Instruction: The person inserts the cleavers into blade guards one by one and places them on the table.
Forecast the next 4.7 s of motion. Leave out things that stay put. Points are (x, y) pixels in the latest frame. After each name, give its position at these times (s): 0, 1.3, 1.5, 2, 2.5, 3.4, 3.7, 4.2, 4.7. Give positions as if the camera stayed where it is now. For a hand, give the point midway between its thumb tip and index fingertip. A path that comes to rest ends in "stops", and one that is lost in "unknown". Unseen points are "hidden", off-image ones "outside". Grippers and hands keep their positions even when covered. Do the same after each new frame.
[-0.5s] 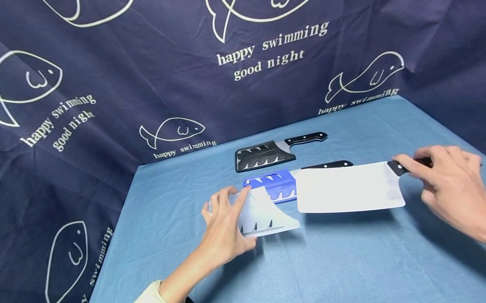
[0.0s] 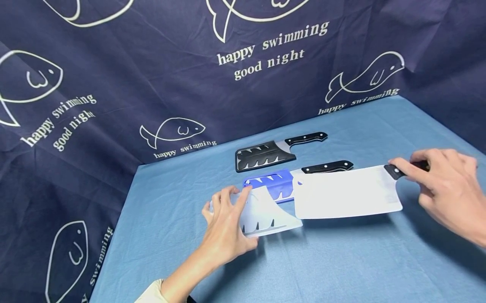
steel cleaver with black handle: (368, 189) (368, 190) (365, 192) (345, 201) (308, 209) (307, 213) (307, 216) (310, 226) (311, 235)
white blade guard: (255, 214) (254, 216) (256, 216) (267, 216) (287, 216) (287, 218) (287, 222) (292, 231) (293, 239)
left hand: (259, 214) (259, 216) (261, 216) (272, 216) (294, 217) (294, 220) (294, 222) (297, 233) (298, 244)
right hand: (418, 173) (420, 173) (416, 176) (391, 184) (345, 195) (343, 197) (342, 201) (338, 209) (337, 218)

